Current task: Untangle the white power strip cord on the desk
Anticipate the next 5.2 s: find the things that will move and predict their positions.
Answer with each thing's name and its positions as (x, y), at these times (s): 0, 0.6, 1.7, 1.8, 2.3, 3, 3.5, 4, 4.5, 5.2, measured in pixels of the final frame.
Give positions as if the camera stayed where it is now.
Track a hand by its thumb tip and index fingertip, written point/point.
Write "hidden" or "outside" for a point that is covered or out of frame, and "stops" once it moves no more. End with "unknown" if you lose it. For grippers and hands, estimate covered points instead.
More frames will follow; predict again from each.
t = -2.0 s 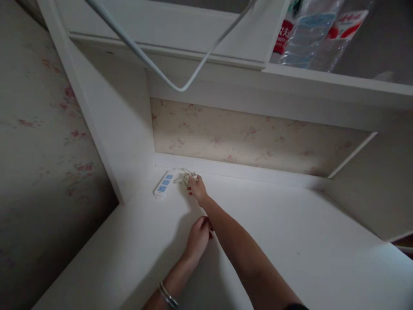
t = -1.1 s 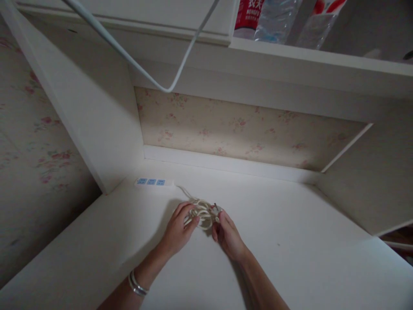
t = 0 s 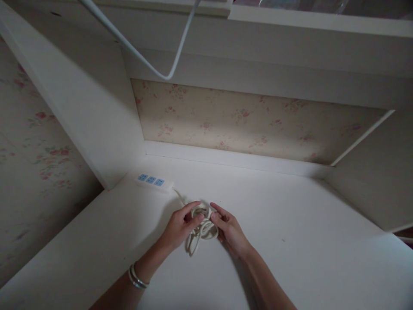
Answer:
white power strip with cord: (203, 224) (202, 227) (199, 225) (199, 225) (202, 226) (201, 225) (204, 225) (204, 223) (210, 218) (203, 218)
left hand: (202, 217)/(201, 205) (200, 212)/(199, 219) (201, 217)/(197, 202) (201, 216)/(196, 201) (199, 212)/(197, 202) (194, 207)/(193, 199) (191, 205)/(193, 194) (192, 211)/(195, 207) (197, 213)/(199, 221) (199, 217)/(201, 224)
right hand: (211, 214)/(207, 205) (208, 216)/(202, 210) (209, 222)/(207, 213) (209, 223)/(205, 215) (212, 215)/(212, 213) (215, 209)/(213, 209) (216, 209)/(214, 205) (216, 232)/(211, 224) (220, 218)/(220, 217) (208, 223)/(204, 217)

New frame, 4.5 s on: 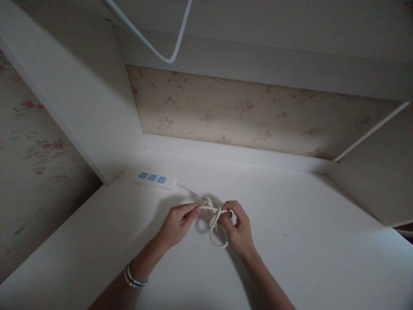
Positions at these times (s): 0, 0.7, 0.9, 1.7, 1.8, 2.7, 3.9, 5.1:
white power strip with cord: (212, 214) (205, 214) (203, 212) (205, 213) (205, 213) (196, 214) (195, 217) (203, 223)
left hand: (199, 209)/(200, 217) (200, 213)/(202, 220) (203, 216)/(202, 212) (202, 215)/(202, 213) (203, 216)/(201, 213) (184, 195)/(187, 200) (188, 195)/(186, 193) (203, 209)/(206, 209)
right hand: (223, 214)/(222, 213) (210, 220)/(206, 213) (214, 215)/(205, 212) (209, 219)/(210, 218) (206, 222)/(207, 223) (210, 216)/(208, 221) (211, 212)/(210, 218) (230, 198)/(225, 204)

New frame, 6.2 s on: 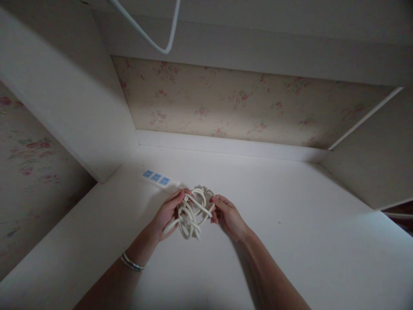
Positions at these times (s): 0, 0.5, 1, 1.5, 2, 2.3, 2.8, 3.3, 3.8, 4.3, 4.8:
white power strip with cord: (192, 212) (193, 213) (194, 217) (195, 214) (190, 206) (190, 203) (196, 191) (208, 207) (210, 209) (205, 200) (204, 205)
left hand: (186, 194)/(189, 195) (186, 195)/(190, 194) (190, 198)/(196, 196) (189, 193)/(194, 193) (181, 187)/(184, 187) (182, 187)/(183, 187) (187, 194)/(187, 187) (203, 206)/(203, 212) (207, 223)/(207, 212) (205, 216)/(207, 215) (203, 206)/(204, 211)
right hand: (214, 197)/(211, 204) (215, 198)/(217, 196) (213, 199)/(216, 190) (215, 202)/(220, 182) (223, 204)/(219, 191) (232, 198)/(230, 190) (240, 187)/(243, 186) (248, 184)/(249, 187) (244, 185)/(244, 182) (227, 193)/(227, 182) (230, 192)/(228, 191)

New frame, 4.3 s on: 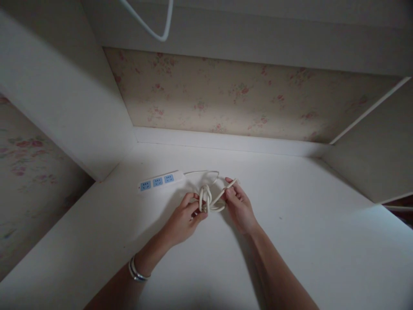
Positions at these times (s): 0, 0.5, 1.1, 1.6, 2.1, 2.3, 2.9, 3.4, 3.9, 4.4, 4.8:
left hand: (206, 214)/(209, 213) (204, 204)/(205, 208) (200, 200)/(200, 203) (199, 205)/(202, 209) (198, 203)/(203, 200) (200, 204)/(205, 201) (198, 199)/(201, 196) (199, 201)/(203, 198) (199, 201)/(203, 197) (195, 198)/(198, 195) (195, 197)/(197, 195)
right hand: (229, 189)/(228, 179) (232, 189)/(230, 187) (225, 194)/(226, 192) (226, 193)/(226, 191) (217, 198)/(219, 195) (208, 205)/(207, 202) (229, 185)/(224, 184) (225, 189)/(221, 191) (217, 194)/(210, 194) (213, 198)/(203, 203) (221, 193)/(222, 188)

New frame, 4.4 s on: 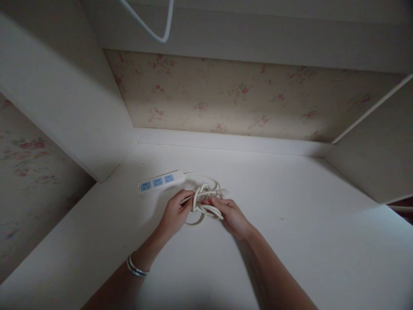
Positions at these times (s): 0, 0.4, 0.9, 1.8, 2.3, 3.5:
right hand: (213, 199)/(203, 203) (221, 194)/(222, 188) (217, 200)/(214, 195) (212, 202)/(212, 203) (212, 200)/(212, 203) (202, 208)/(201, 194)

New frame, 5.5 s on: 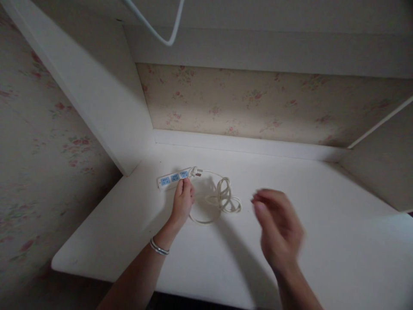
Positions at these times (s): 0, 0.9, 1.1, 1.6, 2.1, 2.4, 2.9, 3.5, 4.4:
white power strip with cord: (213, 193) (226, 182) (230, 182) (234, 180) (221, 180) (218, 183) (212, 186) (202, 183) (205, 187)
left hand: (189, 178)/(190, 190) (198, 183)/(198, 195) (206, 189)/(204, 200) (211, 193)/(207, 203) (215, 203)/(213, 194) (208, 194)/(208, 194) (208, 194)/(204, 182) (192, 186)/(192, 179) (198, 184)/(199, 183)
right hand: (259, 216)/(261, 200) (247, 177)/(242, 185) (250, 178)/(245, 184) (250, 179)/(245, 181) (231, 185)/(225, 187) (222, 191)/(215, 192) (207, 209)/(203, 206) (228, 196)/(231, 206) (235, 193)/(235, 186)

